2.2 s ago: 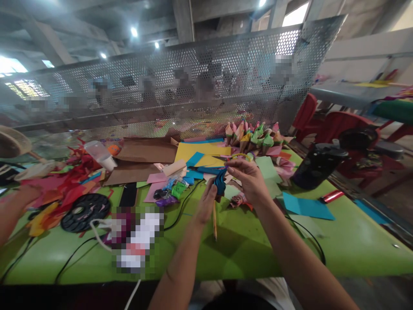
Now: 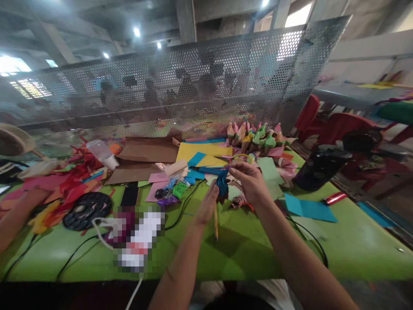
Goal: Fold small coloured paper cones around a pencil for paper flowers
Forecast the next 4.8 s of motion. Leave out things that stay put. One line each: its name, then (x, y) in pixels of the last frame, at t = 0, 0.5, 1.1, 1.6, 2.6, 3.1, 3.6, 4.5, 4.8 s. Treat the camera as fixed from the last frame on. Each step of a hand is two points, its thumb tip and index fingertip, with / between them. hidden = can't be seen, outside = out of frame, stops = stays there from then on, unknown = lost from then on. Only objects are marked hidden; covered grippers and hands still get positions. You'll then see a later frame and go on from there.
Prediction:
left hand: (217, 184)/(224, 182) (226, 186)/(225, 177) (226, 187)/(220, 175) (225, 187)/(221, 175) (217, 183)/(228, 182) (219, 183)/(231, 184) (224, 184)/(230, 181) stops

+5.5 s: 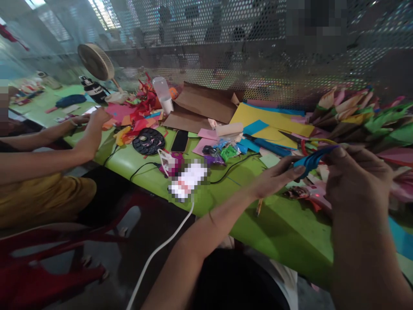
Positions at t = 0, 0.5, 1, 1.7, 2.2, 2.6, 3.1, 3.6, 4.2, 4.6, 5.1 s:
blue paper flower with brown stem: (309, 163) (309, 162) (287, 150) (254, 158) (246, 158) stops
small bag of purple rubber bands: (214, 159) (214, 159) (214, 159) (214, 159) (214, 159) (218, 154) (284, 148) (297, 153) (297, 160) (301, 155) (303, 157)
left hand: (307, 167)/(310, 161) (312, 172)/(308, 158) (284, 154)/(284, 157) (259, 155)/(251, 159) (223, 153)/(219, 150) (213, 159)/(213, 154) (264, 150)/(264, 143) (290, 161)/(277, 152) (289, 167)/(279, 160) (294, 161)/(284, 154) (295, 157)/(288, 156)
right hand: (328, 149)/(336, 148) (329, 148)/(335, 149) (347, 146)/(336, 145) (350, 143)/(339, 145) (349, 142)/(337, 142) (343, 150)/(330, 146) (300, 159)/(294, 150) (290, 157)/(290, 147) (296, 156)/(292, 161) (297, 155)/(295, 154) (300, 155)/(298, 162)

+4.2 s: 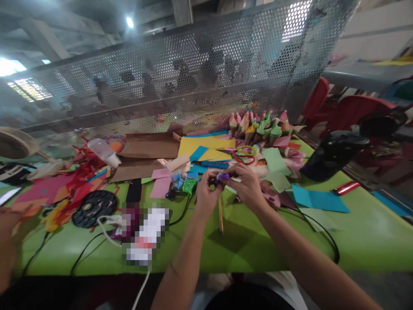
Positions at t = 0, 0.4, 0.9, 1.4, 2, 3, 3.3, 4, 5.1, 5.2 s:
small bag of purple rubber bands: (221, 179) (220, 176) (221, 176) (216, 186) (216, 190) (218, 186) (218, 185) (191, 173) (173, 177) (185, 173)
left hand: (225, 183)/(218, 180) (223, 179)/(217, 175) (221, 176)/(221, 175) (219, 176)/(217, 180) (219, 179)/(219, 184) (223, 180)/(220, 184) (223, 178)/(218, 182) (197, 168)/(194, 166) (179, 174)/(176, 169) (191, 171)/(187, 166)
right hand: (220, 176)/(222, 179) (220, 175)/(222, 173) (222, 174)/(226, 178) (220, 185)/(216, 175) (220, 184)/(220, 186) (223, 182)/(225, 181) (223, 182)/(224, 180) (234, 166)/(236, 169) (224, 176)/(226, 173) (225, 175)/(226, 173)

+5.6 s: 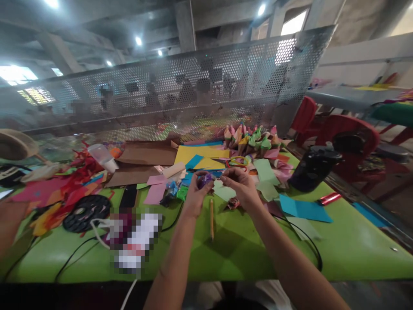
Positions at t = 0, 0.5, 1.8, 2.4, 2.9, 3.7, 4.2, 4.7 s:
small bag of purple rubber bands: (205, 179) (209, 185) (204, 186) (170, 186) (155, 193) (160, 200) stops
left hand: (215, 180)/(207, 175) (217, 186)/(213, 182) (213, 184)/(205, 186) (176, 182)/(172, 181) (176, 188)/(173, 180) (213, 186)/(215, 176) (201, 177)/(203, 179) unknown
right hand: (220, 177)/(223, 178) (214, 184)/(212, 178) (215, 181)/(218, 183) (225, 174)/(225, 178) (221, 179)/(225, 179) (218, 177)/(212, 180) (209, 187)/(200, 185) (206, 192)/(197, 186)

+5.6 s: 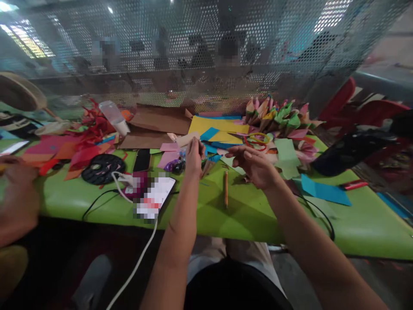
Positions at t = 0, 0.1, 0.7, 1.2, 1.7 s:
left hand: (197, 134)/(200, 147) (204, 141)/(205, 151) (207, 173)/(212, 170) (209, 170)/(210, 170) (202, 169)/(200, 166)
right hand: (241, 154)/(232, 151) (242, 155)/(232, 152) (243, 152)/(235, 151) (247, 152)/(239, 150) (253, 174)/(246, 168)

